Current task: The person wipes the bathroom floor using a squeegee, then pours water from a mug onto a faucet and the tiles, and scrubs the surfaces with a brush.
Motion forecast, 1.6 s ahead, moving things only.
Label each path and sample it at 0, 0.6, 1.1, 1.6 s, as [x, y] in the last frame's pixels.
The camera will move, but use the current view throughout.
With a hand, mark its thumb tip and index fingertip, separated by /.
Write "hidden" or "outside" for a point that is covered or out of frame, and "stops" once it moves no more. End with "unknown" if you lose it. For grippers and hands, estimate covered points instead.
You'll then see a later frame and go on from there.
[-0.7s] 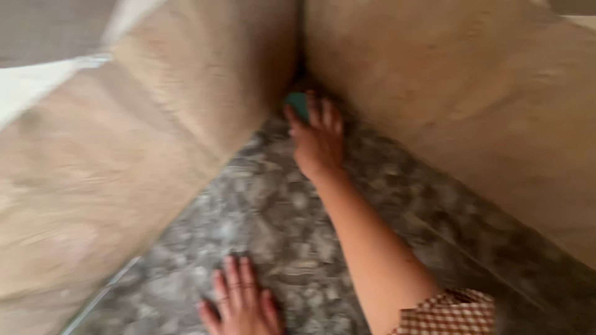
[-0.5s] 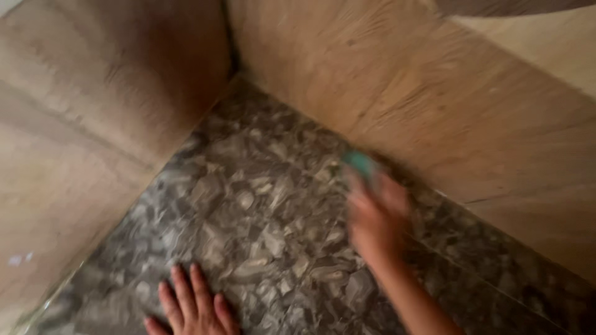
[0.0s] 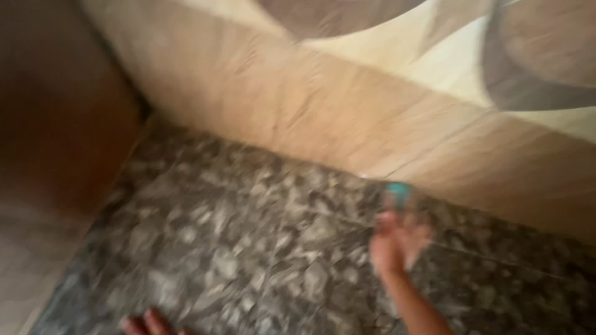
teal scrub brush: [399, 197] [459, 230] [208, 274] [294, 305]
right hand: [387, 217]/[394, 196] [410, 243]/[413, 232] [212, 311]/[214, 290] [305, 330]/[313, 306]

